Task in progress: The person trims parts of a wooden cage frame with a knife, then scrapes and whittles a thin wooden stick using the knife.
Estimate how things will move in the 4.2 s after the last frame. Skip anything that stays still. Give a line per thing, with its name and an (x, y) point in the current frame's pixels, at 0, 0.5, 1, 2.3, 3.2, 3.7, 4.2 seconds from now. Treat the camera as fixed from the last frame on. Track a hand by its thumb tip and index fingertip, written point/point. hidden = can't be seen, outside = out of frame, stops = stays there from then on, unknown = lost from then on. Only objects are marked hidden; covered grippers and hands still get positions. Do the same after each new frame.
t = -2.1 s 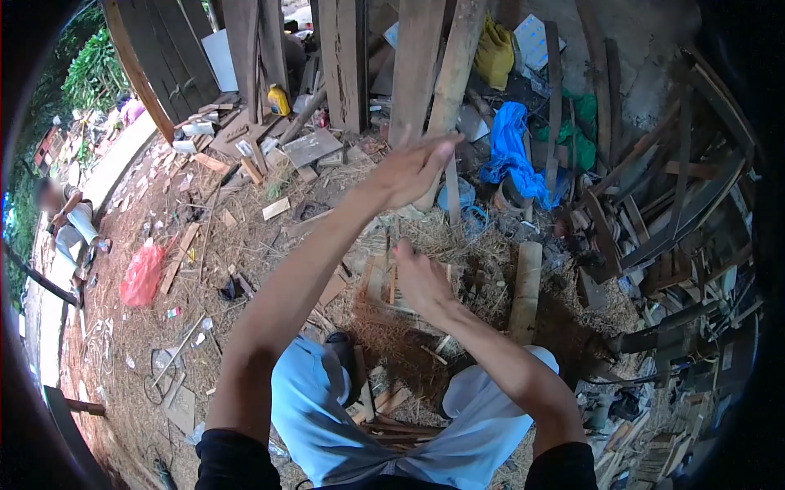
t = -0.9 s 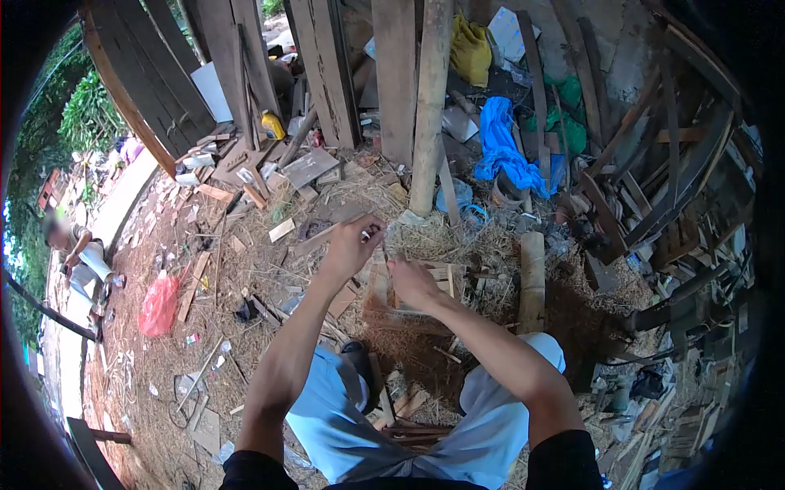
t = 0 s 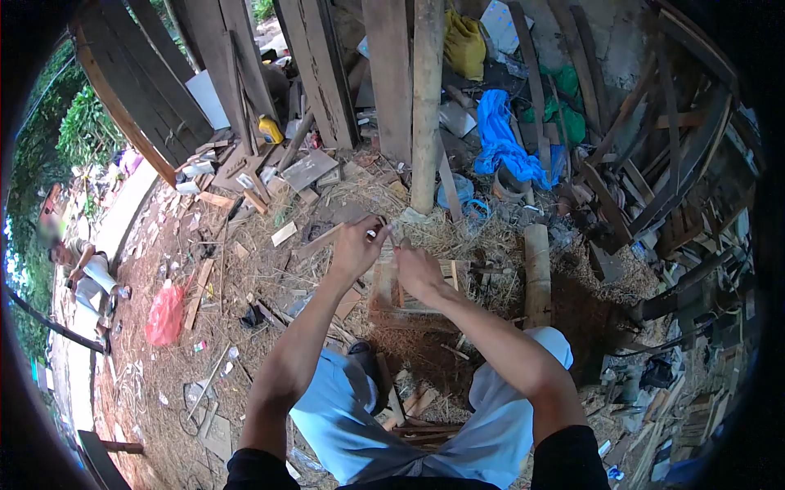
knife with dark handle: (392, 241) (399, 229) (405, 218) (404, 208) (412, 209) (432, 220) (491, 198)
thin wooden stick: hidden (365, 212) (392, 232) (403, 207) (422, 177) (438, 190) (454, 213)
left hand: (388, 230)/(380, 228) (372, 213)/(367, 220) (396, 216)/(399, 225) (401, 220)/(411, 226) (408, 220)/(407, 229) (421, 239)/(415, 237) (430, 261)/(426, 252)
right hand: (397, 255)/(406, 255) (411, 244)/(422, 238) (429, 232)/(434, 219) (433, 223)/(438, 209) (433, 221)/(440, 210) (462, 218)/(465, 220) (491, 209)/(495, 213)

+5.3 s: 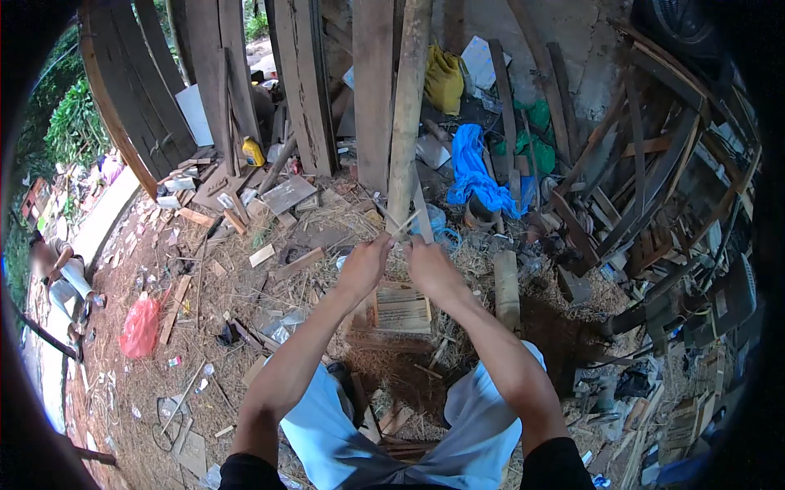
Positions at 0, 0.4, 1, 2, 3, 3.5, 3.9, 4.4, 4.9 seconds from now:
knife with dark handle: (406, 240) (485, 193) (417, 244) (431, 200) (380, 255) (391, 265) (388, 271) (386, 275) (478, 210)
thin wooden stick: (404, 227) (362, 207) (364, 268) (396, 277) (412, 205) (430, 204) (428, 204) (434, 206) (431, 222)
left hand: (389, 243)/(388, 241) (361, 228)/(359, 227) (356, 277)/(357, 283) (410, 251)/(413, 251) (387, 256)/(398, 244) (400, 268)/(410, 248) (398, 270)/(408, 249) (405, 275)/(412, 251) (412, 279)/(419, 258)
right hand: (408, 249)/(416, 249) (477, 204)/(480, 210) (422, 252)/(428, 251) (421, 221)/(423, 230) (411, 263)/(416, 250) (416, 264)/(423, 252) (416, 259)/(419, 246) (416, 260)/(420, 251) (479, 210)/(481, 214)

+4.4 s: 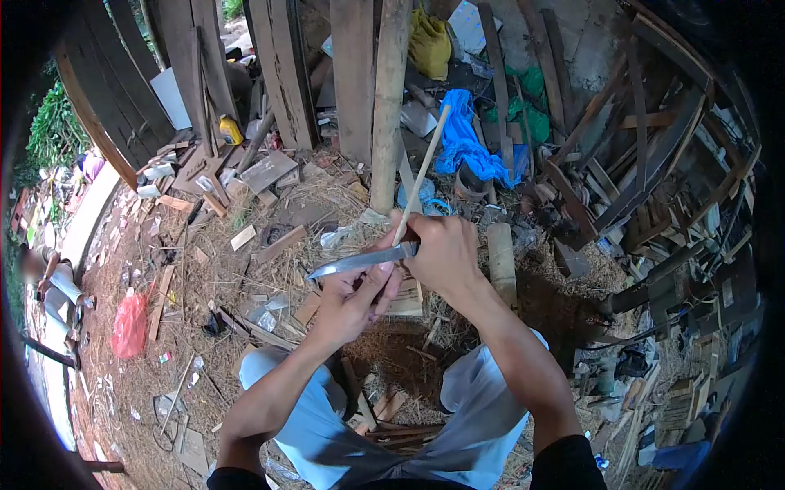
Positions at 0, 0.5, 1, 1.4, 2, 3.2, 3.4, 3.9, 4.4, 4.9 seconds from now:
knife with dark handle: (367, 260) (472, 181) (405, 204) (383, 244) (499, 207) (467, 188) (382, 233) (475, 185) (498, 189) (413, 209)
thin wooden stick: (421, 178) (418, 196) (412, 200) (416, 203) (450, 243) (429, 214) (416, 204) (423, 223) (429, 232) (423, 222)
left hand: (388, 262)/(397, 232) (397, 266)/(405, 239) (390, 260)/(403, 239) (390, 262)/(404, 249) (408, 293)/(422, 280) (409, 267)/(414, 246) (399, 262)/(402, 240) (399, 273)/(402, 248) (396, 288)/(400, 271) (395, 278)/(401, 259)
right hand: (402, 242)/(407, 230) (474, 181)/(476, 185) (436, 213)/(438, 209) (415, 236)/(420, 233) (508, 206)/(517, 212) (465, 205)/(467, 203) (420, 229)/(425, 226) (481, 192)/(488, 192) (499, 198)/(504, 202) (444, 210)/(452, 210)

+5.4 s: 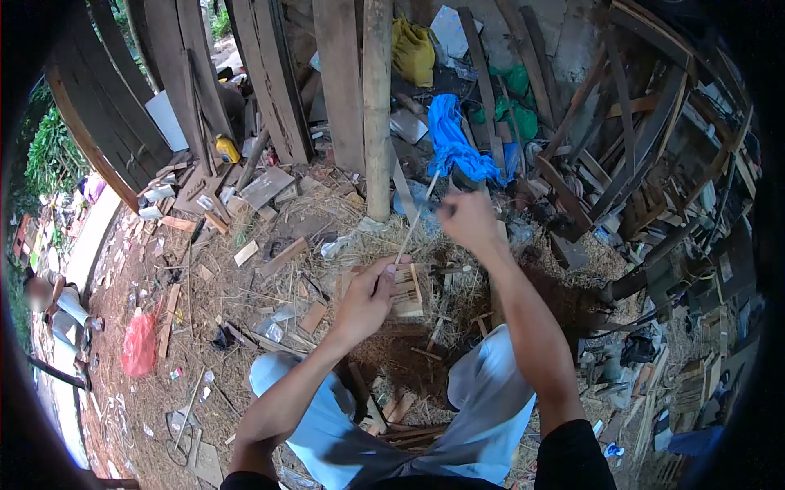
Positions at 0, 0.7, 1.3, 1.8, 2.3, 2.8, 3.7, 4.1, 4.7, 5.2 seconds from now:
knife with dark handle: (435, 208) (455, 189) (435, 171) (372, 246) (456, 182) (415, 201) (497, 151) (436, 165) (373, 233) (423, 187)
thin wooden stick: (417, 219) (408, 217) (420, 231) (402, 203) (403, 202) (402, 211) (423, 224) (377, 293) (364, 282) (360, 293)
left hand: (394, 271)/(408, 261) (387, 265)/(405, 266) (393, 276)/(408, 280) (381, 266)/(393, 266) (384, 262)/(388, 253) (379, 272)/(386, 271) (394, 279)/(403, 276) (388, 265)/(400, 258) (369, 254)/(386, 246) (361, 242)/(370, 242)
right hand: (438, 213)/(445, 207) (454, 199)/(456, 197) (455, 194)/(460, 195) (408, 233)/(411, 230) (457, 192)/(465, 196) (433, 204)/(435, 204) (473, 167)/(470, 190) (414, 194)/(410, 215) (411, 231)/(410, 221) (427, 209)/(433, 210)

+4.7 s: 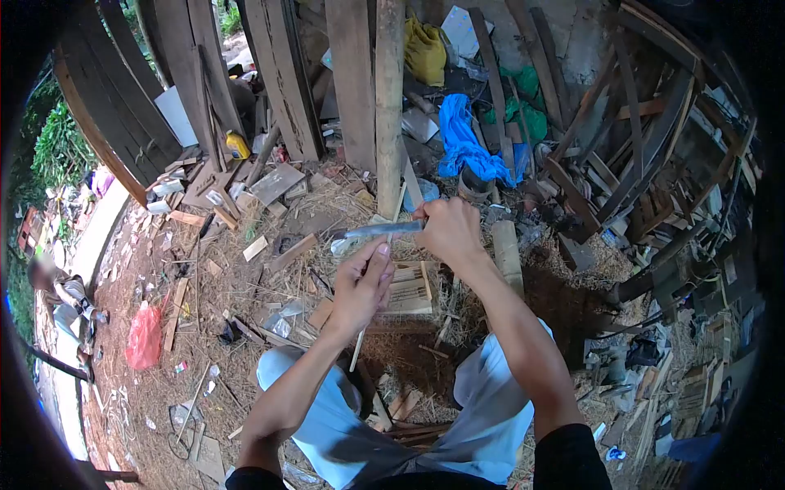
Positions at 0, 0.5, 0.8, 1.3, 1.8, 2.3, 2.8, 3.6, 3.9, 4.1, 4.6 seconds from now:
knife with dark handle: (386, 228) (436, 184) (392, 208) (449, 190) (418, 213) (389, 224) (475, 193) (402, 200) (527, 176) (460, 186) (396, 223)
thin wooden stick: (378, 276) (373, 287) (347, 230) (411, 215) (397, 187) (410, 181) (426, 217) (414, 195) (431, 209) (417, 189) (412, 193)
left hand: (384, 247)/(400, 241) (376, 236)/(384, 236) (343, 224)/(344, 224) (344, 242)/(353, 243) (385, 251)/(400, 243) (390, 250)/(402, 238) (399, 269)/(410, 264) (391, 259)/(403, 267) (403, 274)/(416, 280) (398, 253)/(408, 254) (392, 256)/(398, 252)
right hand: (423, 227)/(423, 217) (440, 206)/(444, 207) (393, 247)/(392, 250) (435, 197)/(435, 189) (429, 215)/(426, 216) (430, 214)/(429, 216) (493, 189)/(497, 193) (441, 202)/(442, 204) (523, 191)/(532, 195) (463, 203)/(464, 203) (433, 209)/(436, 211)

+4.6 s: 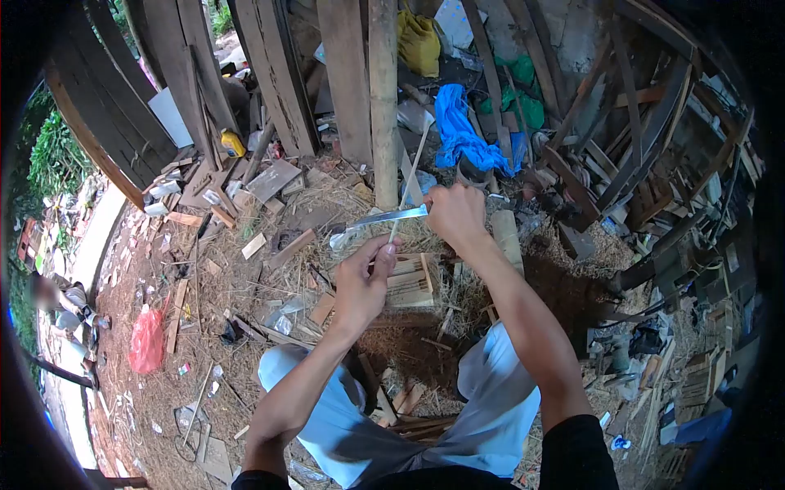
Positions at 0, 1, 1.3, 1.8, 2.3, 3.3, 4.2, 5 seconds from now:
knife with dark handle: (394, 216) (426, 186) (506, 170) (404, 194) (374, 235) (510, 179) (378, 232) (501, 134)
thin wooden stick: (410, 184) (421, 195) (408, 193) (414, 186) (415, 181) (452, 215) (416, 194) (429, 201)
left hand: (391, 248)/(397, 244) (396, 255)/(407, 255) (383, 259)/(395, 260) (390, 251)/(405, 254) (388, 249)/(402, 256) (409, 272)/(420, 277) (385, 256)/(387, 248) (392, 262)/(397, 262)
right hand: (431, 200)/(435, 202) (462, 184)/(465, 188) (504, 175)/(514, 178) (443, 193)/(446, 195) (415, 220)/(419, 223) (513, 190)/(520, 197) (420, 222)/(426, 222) (481, 153)/(465, 170)

